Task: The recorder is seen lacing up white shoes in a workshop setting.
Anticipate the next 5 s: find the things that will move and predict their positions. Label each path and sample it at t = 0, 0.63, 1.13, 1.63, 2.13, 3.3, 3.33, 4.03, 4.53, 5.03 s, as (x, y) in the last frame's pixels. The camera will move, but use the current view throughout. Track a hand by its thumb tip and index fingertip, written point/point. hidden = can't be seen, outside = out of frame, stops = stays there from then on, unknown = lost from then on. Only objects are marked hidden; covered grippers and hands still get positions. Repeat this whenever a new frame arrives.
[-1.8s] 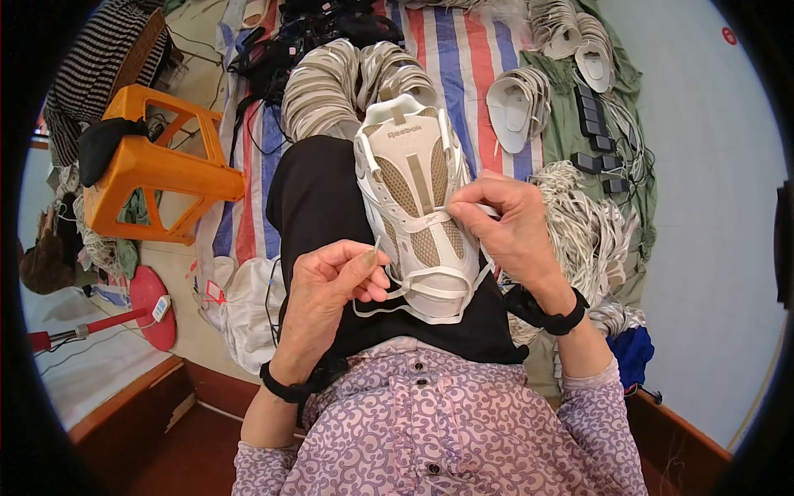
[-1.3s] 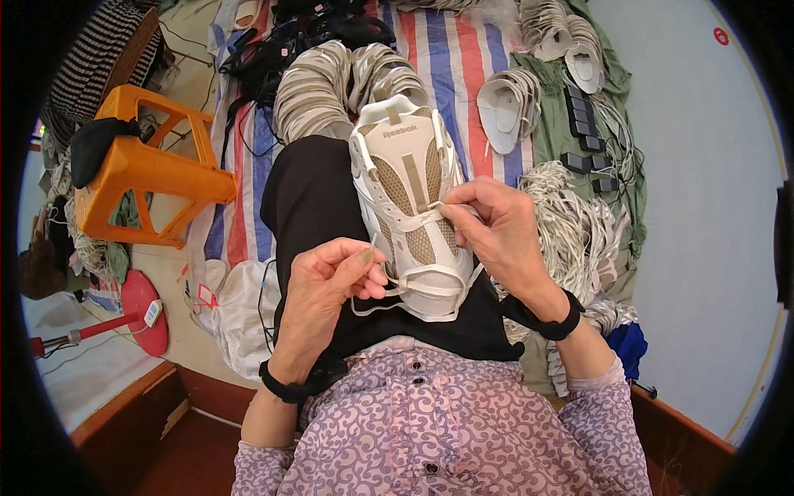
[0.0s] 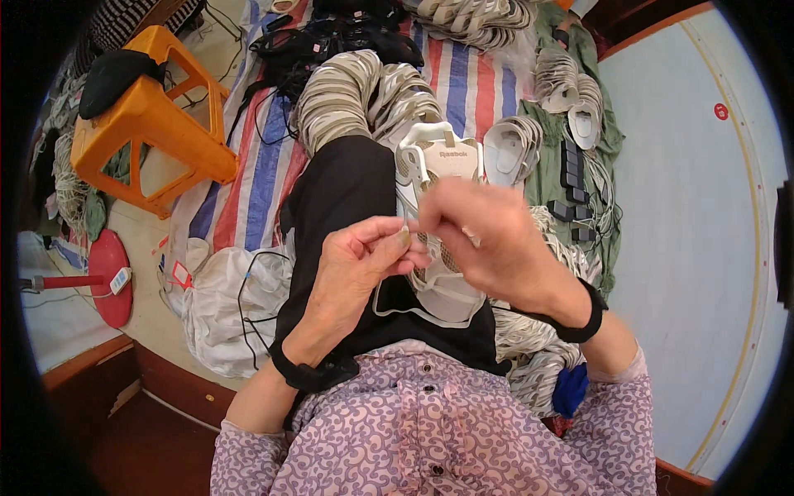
flat white shoelace: (419, 267) (440, 246) (428, 211) (430, 185) (428, 180) (421, 209) (422, 210) (389, 281) (370, 211) (398, 229)
left hand: (403, 232)/(418, 229) (381, 182)/(398, 195) unknown
right hand: (446, 233)/(442, 225) (497, 172)/(493, 173) (507, 199)/(502, 197) (440, 222)/(444, 203) (448, 212)/(438, 212) (581, 281)/(580, 275) (575, 279)/(573, 274) (361, 280)/(328, 314) (437, 186)/(434, 193) (536, 181)/(535, 184)

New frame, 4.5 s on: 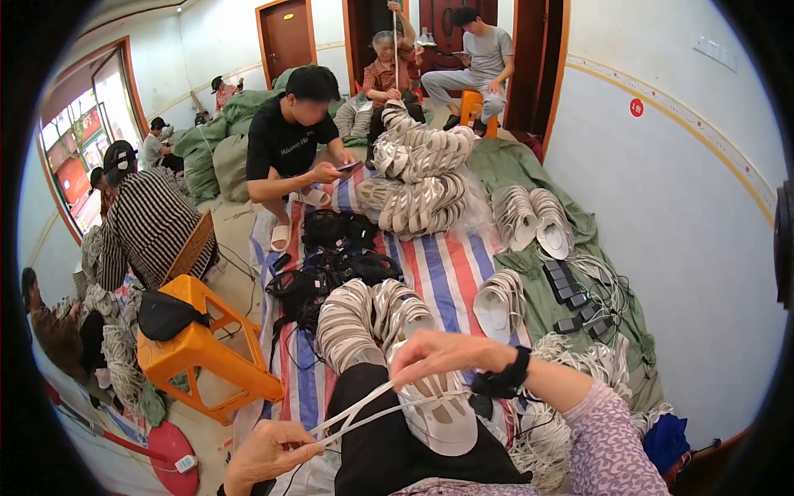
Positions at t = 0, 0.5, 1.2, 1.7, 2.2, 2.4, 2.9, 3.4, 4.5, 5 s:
white and beige sneaker upper: (434, 391) (434, 391) (429, 401) (430, 400) (428, 401) (427, 400) (425, 401) (425, 404) (432, 400) (436, 404)
flat white shoelace: (366, 409) (401, 413) (399, 417) (415, 417) (422, 417) (423, 417) (424, 417) (425, 414) (419, 416) (423, 423)
left hand: (319, 450)/(316, 448) (318, 471)/(316, 472) (412, 433)/(412, 431) (416, 420)/(419, 427) (414, 421)/(413, 430) (414, 422)/(417, 432) (418, 422)/(414, 431) (401, 403)/(406, 396) (416, 427)/(404, 416) (423, 429)/(413, 420)
right hand: (398, 385)/(403, 388) (488, 342)/(492, 343) (430, 408)/(424, 401) (438, 414)/(441, 409) (435, 414)/(433, 407) (436, 413)/(435, 408) (437, 414)/(435, 409) (432, 390)/(431, 382) (426, 411)/(426, 407) (431, 420)/(425, 410)

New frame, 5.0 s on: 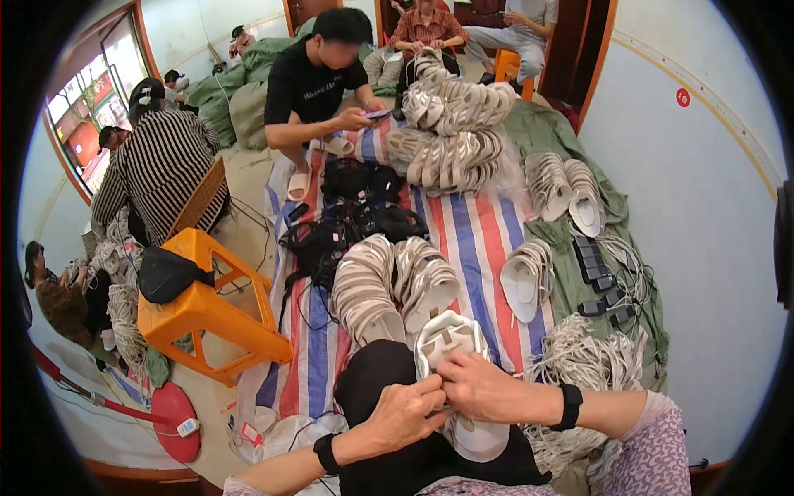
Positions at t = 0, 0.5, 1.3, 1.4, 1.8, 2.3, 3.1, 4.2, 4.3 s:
flat white shoelace: (447, 407) (457, 399) (462, 390) (461, 391) (479, 372) (460, 384) stops
left hand: (447, 414)/(437, 404) (451, 403)/(439, 397) (456, 396)/(450, 390) (452, 391)/(446, 387) (443, 385)/(446, 379) (434, 422)/(440, 410) (450, 410)/(450, 387) (437, 417)/(437, 414) (436, 416)/(437, 412)
right hand: (455, 403)/(450, 392) (453, 394)/(450, 389) (459, 385)/(462, 377) (458, 372)/(463, 368) (625, 186)/(629, 185) (482, 364)/(473, 358) (496, 305)/(497, 302) (529, 252)/(520, 249) (531, 242)/(523, 239)

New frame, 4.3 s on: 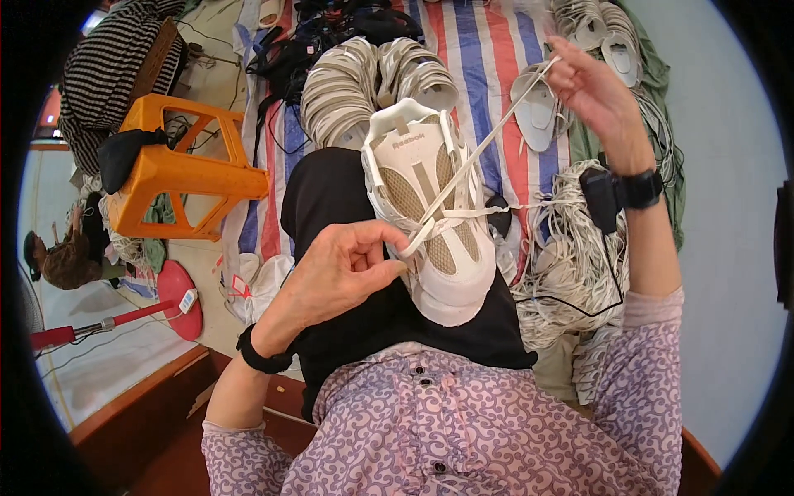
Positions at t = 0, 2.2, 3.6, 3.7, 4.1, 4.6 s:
white and beige sneaker upper: (429, 211) (429, 211) (414, 217) (416, 218) (415, 219) (413, 211)
flat white shoelace: (439, 213) (478, 171) (447, 231) (447, 232) (446, 232) (447, 215)
left hand: (399, 266)/(403, 259) (234, 205)/(237, 195) (432, 226)/(445, 199) (434, 227)/(447, 200) (434, 229)/(446, 205) (430, 222)/(444, 206)
right hand: (560, 45)/(548, 39) (741, 335)/(741, 325) (459, 237)/(462, 242) (456, 239)/(460, 243) (459, 236)/(464, 243) (461, 220)/(456, 212)

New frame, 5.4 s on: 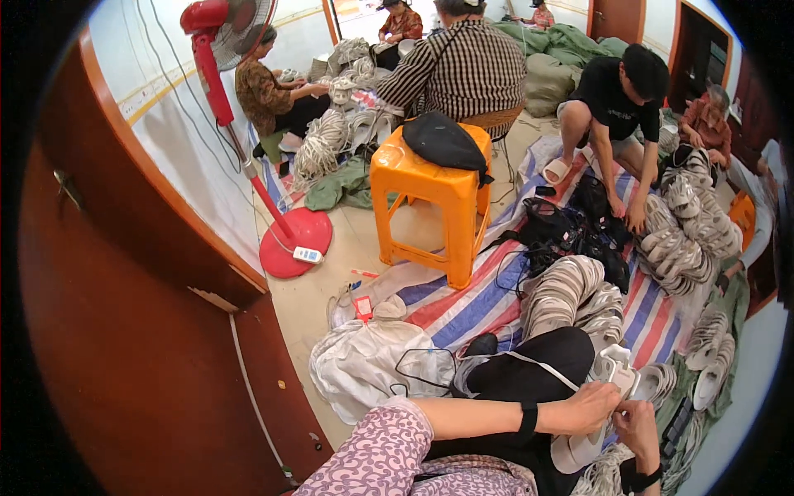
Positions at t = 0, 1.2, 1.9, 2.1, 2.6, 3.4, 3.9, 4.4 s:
flat white shoelace: (552, 372) (601, 415) (608, 406) (604, 407) (569, 406) (567, 384) (632, 412) (538, 383)
left hand: (604, 408)/(605, 404) (618, 381)/(623, 383) (577, 307)/(583, 295) (519, 224)/(520, 206) (285, 79)/(296, 67) (294, 92)/(305, 82) (235, 112)/(253, 101) (526, 247)/(530, 243)
right hand: (621, 412)/(621, 412) (610, 430)/(610, 425) (618, 429)/(620, 429) (623, 427)/(624, 427) (623, 416)/(621, 410) (599, 406)/(603, 398) (715, 448)/(719, 437) unknown

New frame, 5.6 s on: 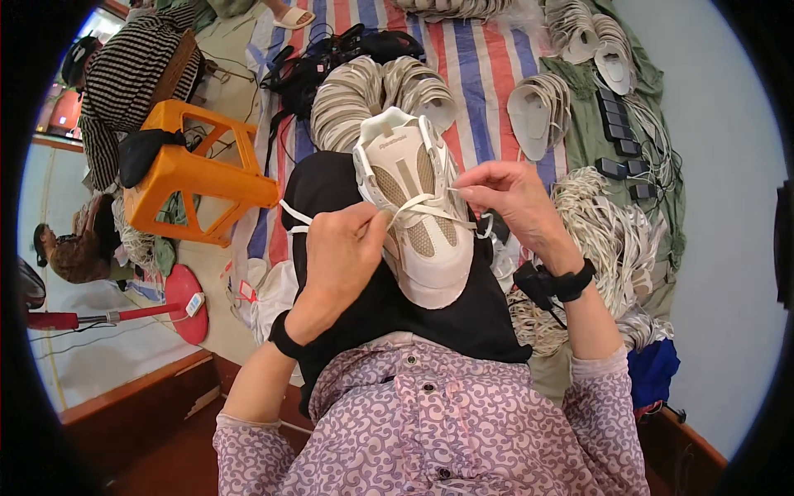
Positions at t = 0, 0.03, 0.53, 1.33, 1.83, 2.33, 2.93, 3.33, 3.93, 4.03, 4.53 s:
flat white shoelace: (417, 208) (417, 208) (418, 208) (396, 223) (385, 214) (415, 204) (437, 222) (435, 224) (411, 201) (414, 196) (400, 210)
left hand: (380, 215)/(373, 227) (382, 214)/(373, 224) (386, 211)/(376, 222) (380, 223)/(376, 238) (372, 178)/(384, 166) (374, 196)/(382, 197) (422, 187)/(430, 178) (421, 192)/(425, 190) (302, 153)/(305, 149) (243, 161)/(245, 156) (217, 209)/(218, 209)
right hand: (469, 192)/(463, 184) (467, 191)/(461, 183) (459, 187)/(452, 182) (408, 206)/(404, 206) (422, 212)/(409, 199) (480, 125)/(489, 141) (449, 193)/(449, 194) (446, 198)/(444, 201) (490, 136)/(496, 127) (507, 103)/(511, 98) (454, 210)/(456, 202)

